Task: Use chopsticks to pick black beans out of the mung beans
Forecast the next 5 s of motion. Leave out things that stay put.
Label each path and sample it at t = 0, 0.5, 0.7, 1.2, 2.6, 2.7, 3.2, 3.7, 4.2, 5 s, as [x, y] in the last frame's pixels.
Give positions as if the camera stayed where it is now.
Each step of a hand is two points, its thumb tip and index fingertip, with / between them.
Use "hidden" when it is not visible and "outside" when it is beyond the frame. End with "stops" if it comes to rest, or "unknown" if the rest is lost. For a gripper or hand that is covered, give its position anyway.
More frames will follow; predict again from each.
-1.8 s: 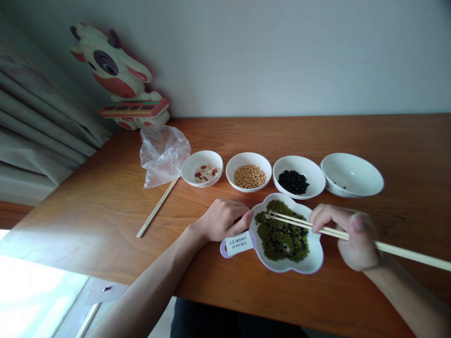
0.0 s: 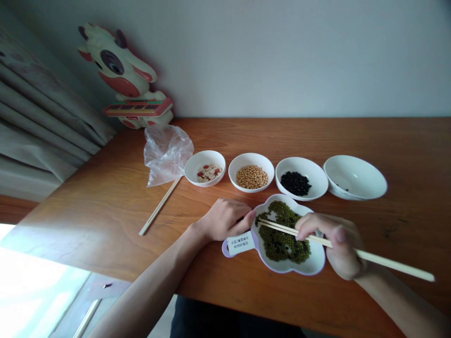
pair of wooden chopsticks: [338, 246] [340, 249] [339, 248] [344, 246] [345, 218] [337, 227] [313, 239] [312, 239] [315, 240] [340, 233]
right hand: [335, 231]/[302, 244] [334, 233]/[305, 246] [330, 231]/[303, 245] [352, 227]/[312, 243] [345, 194]/[320, 223] [341, 203]/[315, 231] [316, 226]/[296, 243] [306, 223]/[292, 242] [322, 225]/[298, 244] unknown

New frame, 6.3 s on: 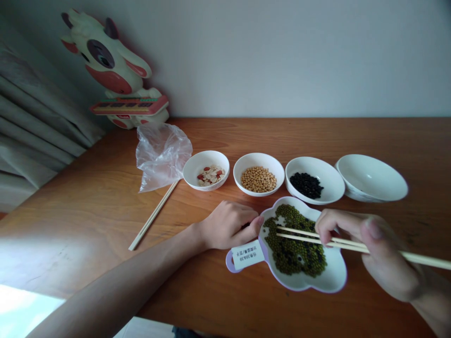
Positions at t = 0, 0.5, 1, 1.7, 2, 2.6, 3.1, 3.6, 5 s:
pair of wooden chopsticks: [367, 249] [370, 247] [364, 250] [360, 251] [382, 244] [371, 246] [365, 247] [394, 232] [431, 259]
right hand: [372, 225]/[334, 254] [376, 222]/[334, 250] [369, 230]/[331, 254] [350, 231]/[324, 250] [449, 229]/[351, 242] [380, 225]/[335, 249] [372, 225]/[331, 249] outside/[360, 227] [440, 218]/[403, 274]

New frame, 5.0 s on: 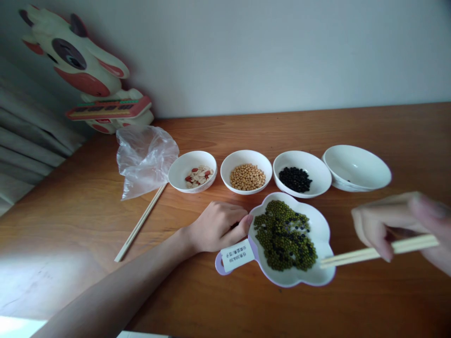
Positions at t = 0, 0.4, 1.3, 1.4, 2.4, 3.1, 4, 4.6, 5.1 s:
pair of wooden chopsticks: [412, 244] [371, 259] [366, 236] [362, 235] [366, 234] [373, 228] [368, 230] [372, 225] [387, 230]
right hand: [418, 203]/[388, 261] [352, 240]/[337, 273] [371, 215]/[333, 244] [362, 213]/[330, 239] [366, 215]/[333, 243] [398, 201]/[340, 237] [382, 207]/[334, 241] [403, 194]/[341, 237] outside/[358, 241]

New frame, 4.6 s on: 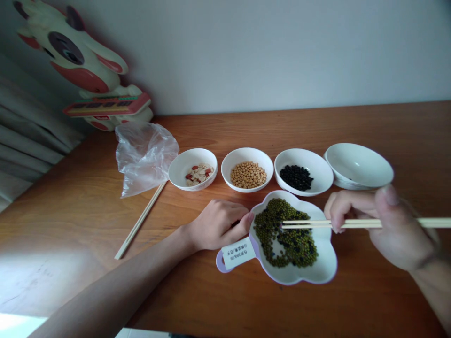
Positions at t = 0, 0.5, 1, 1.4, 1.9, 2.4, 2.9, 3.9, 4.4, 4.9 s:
pair of wooden chopsticks: [375, 223] [391, 228] [376, 227] [384, 224] [370, 242] [370, 244] [370, 241] [372, 236] [364, 238] [365, 229]
right hand: [408, 192]/[343, 235] outside/[361, 239] [419, 206]/[341, 238] [429, 196]/[348, 237] [387, 218]/[338, 254] [378, 220]/[338, 257] unknown

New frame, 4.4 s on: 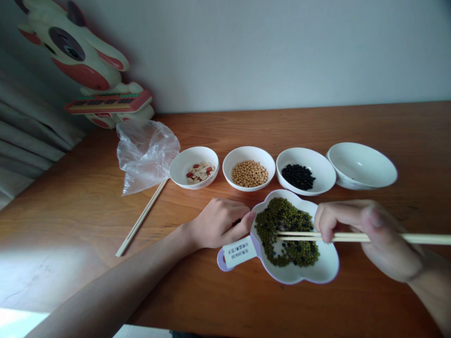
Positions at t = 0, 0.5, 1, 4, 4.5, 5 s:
pair of wooden chopsticks: [368, 238] [369, 229] [367, 239] hidden [378, 228] [374, 229]
right hand: [376, 215]/[334, 248] [367, 211]/[326, 231] [381, 227]/[329, 246] unknown

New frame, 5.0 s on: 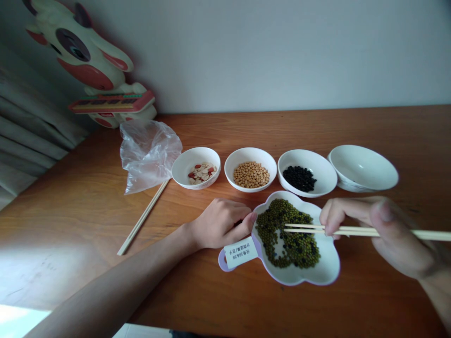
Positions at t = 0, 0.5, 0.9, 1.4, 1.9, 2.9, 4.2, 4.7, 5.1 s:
pair of wooden chopsticks: [375, 232] [385, 232] [378, 234] [376, 236] [377, 232] [379, 230] hidden [371, 227] [368, 228]
right hand: [397, 212]/[336, 239] [436, 212]/[343, 241] [409, 217]/[341, 244] [400, 219]/[337, 242] [402, 212]/[339, 237] [386, 208]/[335, 236] unknown

